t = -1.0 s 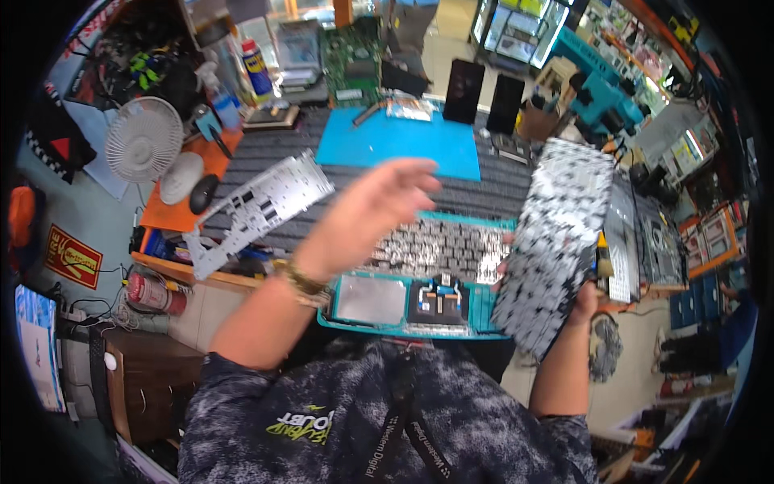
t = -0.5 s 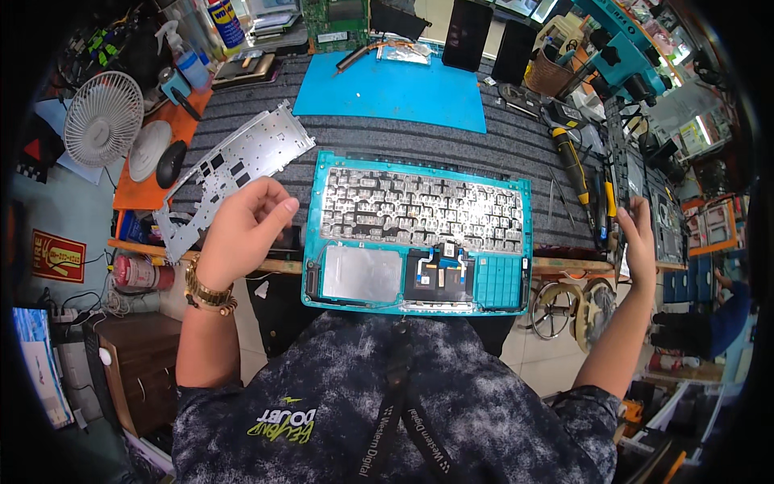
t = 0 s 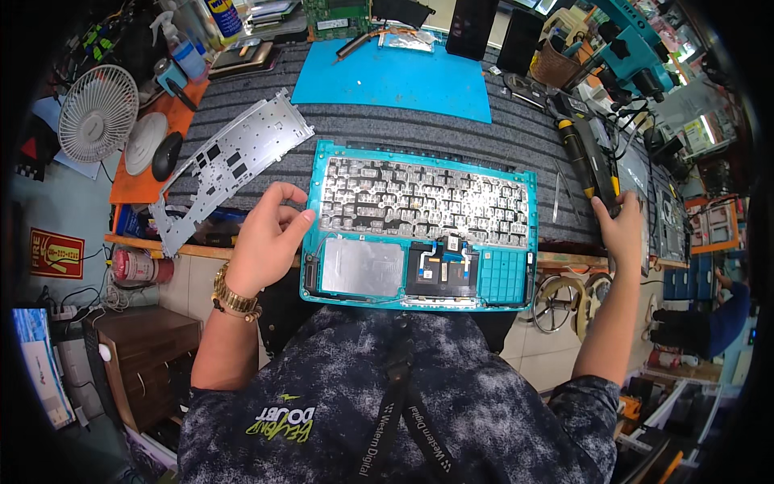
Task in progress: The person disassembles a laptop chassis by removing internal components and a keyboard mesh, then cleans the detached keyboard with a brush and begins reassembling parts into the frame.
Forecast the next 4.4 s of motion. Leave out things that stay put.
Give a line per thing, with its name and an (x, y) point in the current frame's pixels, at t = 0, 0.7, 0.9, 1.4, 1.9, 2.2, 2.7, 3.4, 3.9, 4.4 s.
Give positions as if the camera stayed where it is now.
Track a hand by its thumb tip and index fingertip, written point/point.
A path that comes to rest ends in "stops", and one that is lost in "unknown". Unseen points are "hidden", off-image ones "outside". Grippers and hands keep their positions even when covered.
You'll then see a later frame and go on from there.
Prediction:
black laptop keyboard with silver backing: (601, 163) (598, 188) (598, 188) (598, 188) (598, 188) (594, 169) (614, 157) (617, 167) stops
perforated silver metal plate: (230, 163) (230, 163) (235, 152) (239, 160) (220, 158) (212, 166) stops
black and blue utility knife: hidden hidden hidden hidden hidden hidden (610, 218) (605, 192) (607, 183) (606, 222)
left hand: (311, 215)/(302, 205) (291, 208)/(284, 196) (256, 195)/(240, 142) (235, 188)/(225, 130) (223, 173)/(208, 136) (272, 158)/(270, 128) (358, 119)/(351, 106) (368, 150)/(367, 140) (364, 147)/(363, 142) (367, 138)/(368, 130)
right hand: (600, 200)/(623, 202) (555, 225)/(566, 206) (544, 230)/(554, 211) (529, 227)/(541, 211) (561, 212)/(569, 201) (590, 214)/(619, 195) (621, 203)/(642, 181) (610, 204)/(614, 201) (614, 205)/(617, 201) (614, 240)/(607, 212)

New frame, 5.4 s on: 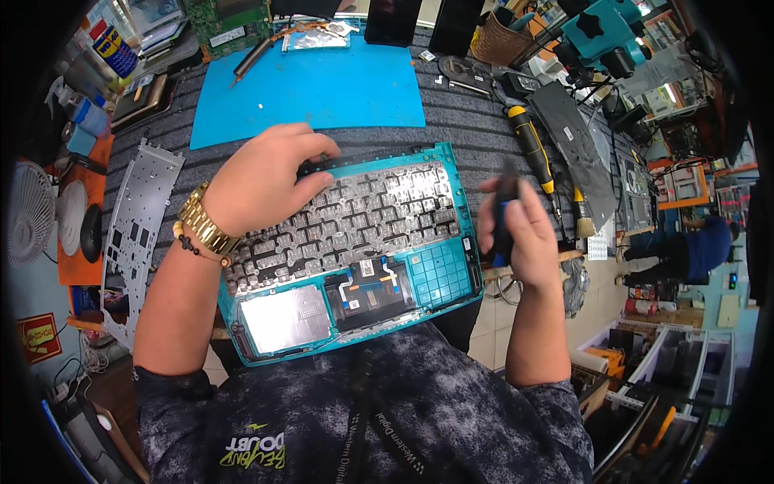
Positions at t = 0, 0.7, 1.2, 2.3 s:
black and blue utility knife: (504, 218) (538, 190) (476, 191) (467, 188)
left hand: (324, 178)/(331, 156) (356, 204)/(377, 162) (358, 226)/(389, 182) (399, 218)/(423, 169)
right hand: (512, 202)/(494, 191) (573, 164)/(540, 168) (472, 191)/(460, 164) (459, 188)/(448, 169)

